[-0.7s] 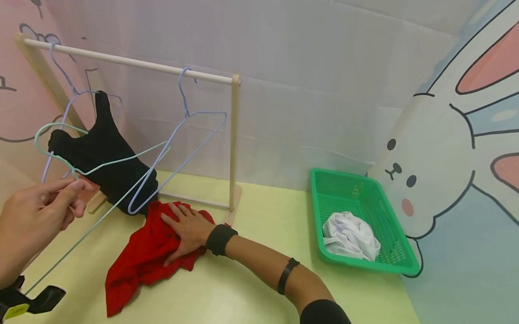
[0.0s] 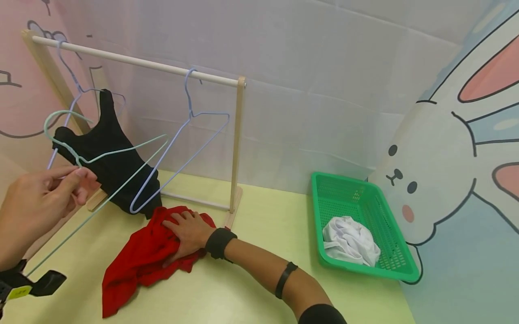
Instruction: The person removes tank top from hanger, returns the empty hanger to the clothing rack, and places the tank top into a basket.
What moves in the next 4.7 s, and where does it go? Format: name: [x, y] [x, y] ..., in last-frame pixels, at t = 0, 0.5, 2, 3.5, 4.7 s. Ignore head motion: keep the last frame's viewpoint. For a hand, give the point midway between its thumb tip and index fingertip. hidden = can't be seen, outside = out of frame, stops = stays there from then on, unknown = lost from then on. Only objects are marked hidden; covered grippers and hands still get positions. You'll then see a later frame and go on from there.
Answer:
red tank top: [152, 253] [148, 258] [161, 267] [196, 250] [265, 222]
mint green hanger: [91, 176] [94, 171] [107, 160] [112, 145] [130, 124]
left hand: [89, 175] [89, 169] [104, 159] [109, 143] [128, 119]
right hand: [162, 243] [163, 242] [175, 243] [211, 225] [287, 202]

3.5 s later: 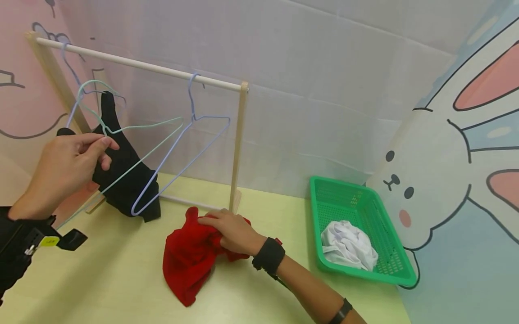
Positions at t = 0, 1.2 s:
red tank top: [195, 252] [264, 224]
mint green hanger: [114, 147] [132, 126]
left hand: [111, 145] [131, 121]
right hand: [210, 227] [286, 206]

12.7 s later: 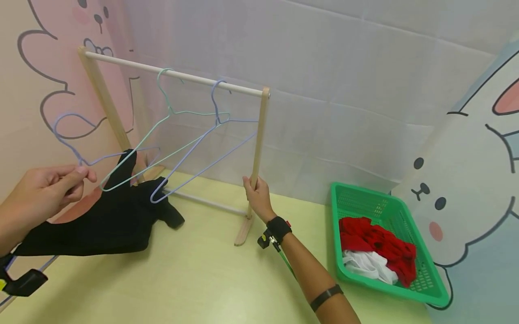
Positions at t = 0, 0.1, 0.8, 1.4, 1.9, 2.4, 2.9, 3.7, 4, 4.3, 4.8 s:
blue wire hanger: [86, 180] [86, 182] [93, 193] [95, 198] [97, 202] [99, 203] [101, 203] [101, 205] [102, 205] stops
black tank top: [109, 221] [110, 223] [114, 228] [115, 231] [117, 234] [117, 235] stops
left hand: [89, 179] [90, 181] [97, 189] [98, 195] [99, 199] [100, 200] [102, 200] [103, 203] stops
right hand: [245, 184] [245, 184] [242, 181] [253, 185] [196, 215] [159, 202] [139, 203] [134, 197] [135, 194] [127, 193] [129, 187]

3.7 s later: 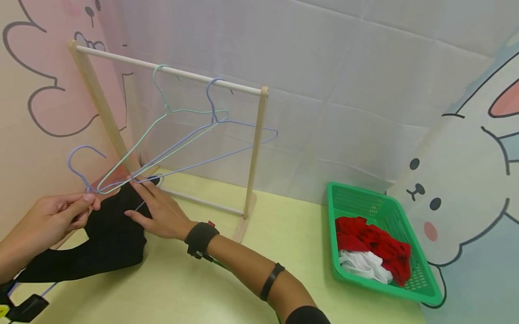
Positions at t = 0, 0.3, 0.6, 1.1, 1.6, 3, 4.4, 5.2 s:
black tank top: [110, 238] [110, 237] [111, 239] [113, 237] [115, 237] [116, 236] [121, 234] [124, 235]
right hand: [127, 197] [128, 194] [119, 193] [121, 187] [131, 188] [143, 187] [158, 184] [168, 186]

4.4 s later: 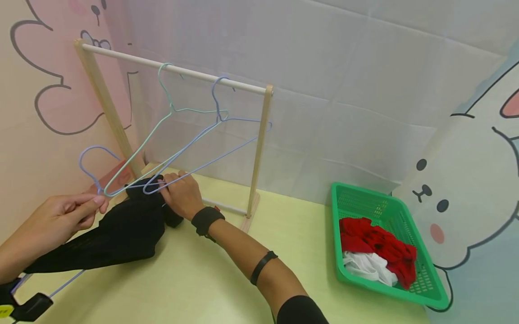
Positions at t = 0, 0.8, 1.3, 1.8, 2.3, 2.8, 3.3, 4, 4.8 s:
right hand: [162, 183] [172, 184] [174, 183] [176, 181] [176, 180] [176, 187] [177, 178] [174, 187] [136, 224]

